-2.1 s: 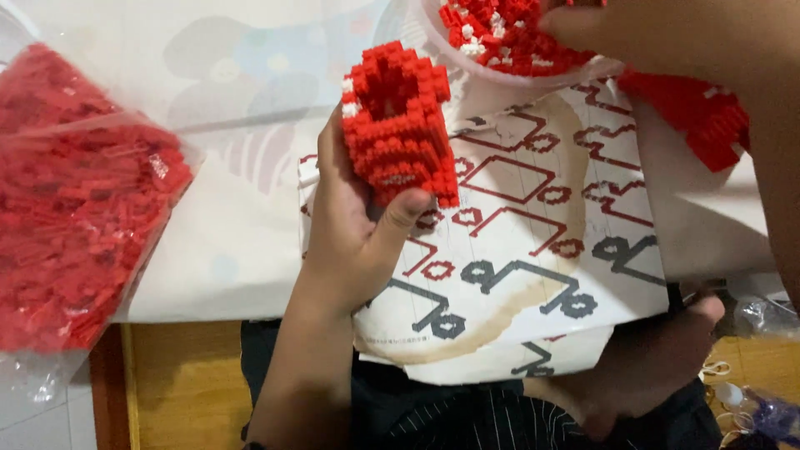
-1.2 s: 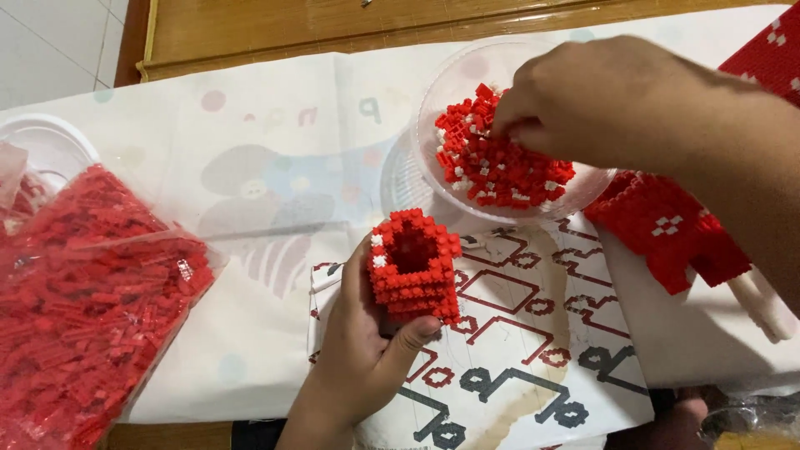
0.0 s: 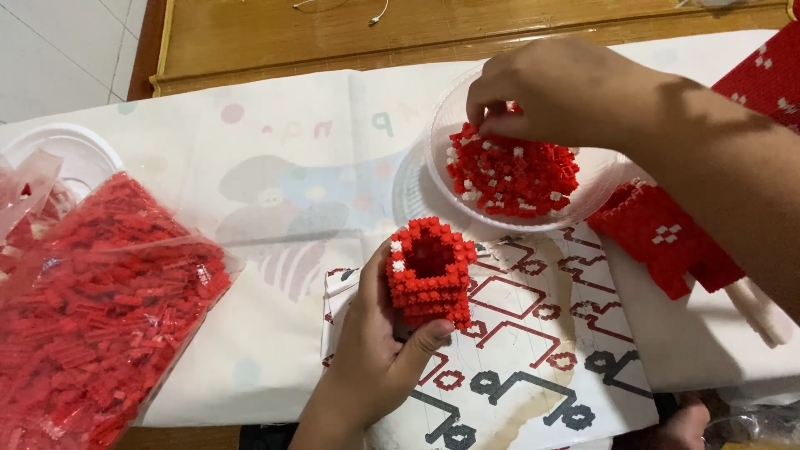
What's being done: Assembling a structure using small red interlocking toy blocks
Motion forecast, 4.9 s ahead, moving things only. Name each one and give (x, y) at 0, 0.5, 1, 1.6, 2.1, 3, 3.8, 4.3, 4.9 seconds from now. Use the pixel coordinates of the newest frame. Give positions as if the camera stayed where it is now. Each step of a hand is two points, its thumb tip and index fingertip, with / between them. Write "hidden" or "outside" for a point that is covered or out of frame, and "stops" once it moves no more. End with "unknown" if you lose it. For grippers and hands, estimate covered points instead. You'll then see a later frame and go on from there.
right hand: (488, 123)/(484, 125) (505, 114)/(484, 101) (518, 114)/(513, 110) (481, 111)/(504, 117) (538, 207)/(499, 175) (554, 129)/(546, 134) (485, 165)/(471, 167) (517, 245)/(522, 241) (520, 325)/(520, 310)

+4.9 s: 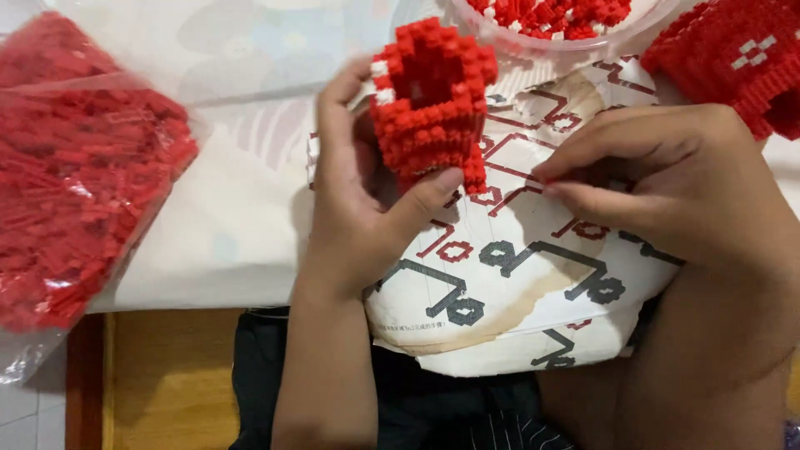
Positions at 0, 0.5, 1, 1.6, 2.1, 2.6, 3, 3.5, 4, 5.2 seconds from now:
hollow red block structure with two white studs: (431, 106) (273, 244) (383, 167) (411, 152) (443, 177) (449, 186) (438, 181) (439, 177) (440, 179) (449, 182)
tiny red toy block: (548, 183) (536, 193) (530, 189) (537, 196) (536, 199) (536, 198) (543, 198) (544, 198) (541, 195) hidden
left hand: (452, 179)/(374, 64) (381, 330)/(274, 185) (440, 231)/(303, 109) (458, 215)/(339, 102) (451, 255)/(389, 117) (460, 261)/(407, 122) (456, 255)/(383, 112) (457, 254)/(384, 115) (459, 254)/(389, 114) (466, 247)/(417, 123)
right hand: (545, 193)/(547, 176) (540, 195)/(549, 185) (529, 199)/(542, 194) (532, 194)/(543, 189) (537, 200)/(533, 197) (536, 200)/(537, 194) (546, 203)/(539, 182) (538, 206)/(540, 188) (537, 191)/(538, 187) unknown

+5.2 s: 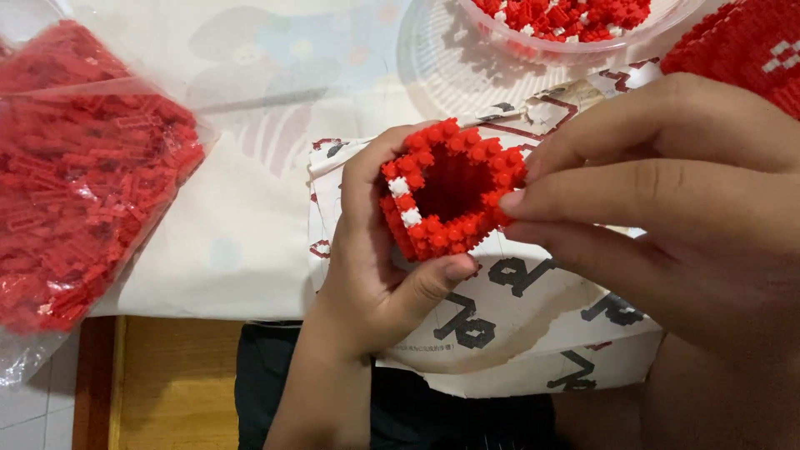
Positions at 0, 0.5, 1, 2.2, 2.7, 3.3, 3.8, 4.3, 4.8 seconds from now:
hollow red block structure with two white studs: (450, 191) (447, 186) (448, 187) (344, 224) (356, 217) (369, 206) (426, 195) (441, 185) (484, 174)
left hand: (467, 262)/(418, 129) (463, 259)/(412, 128) (463, 259)/(414, 127) (339, 278)/(338, 174) (360, 271)/(361, 167) (374, 300)/(359, 150) (466, 270)/(407, 153) (457, 264)/(408, 113) (521, 268)/(432, 118)

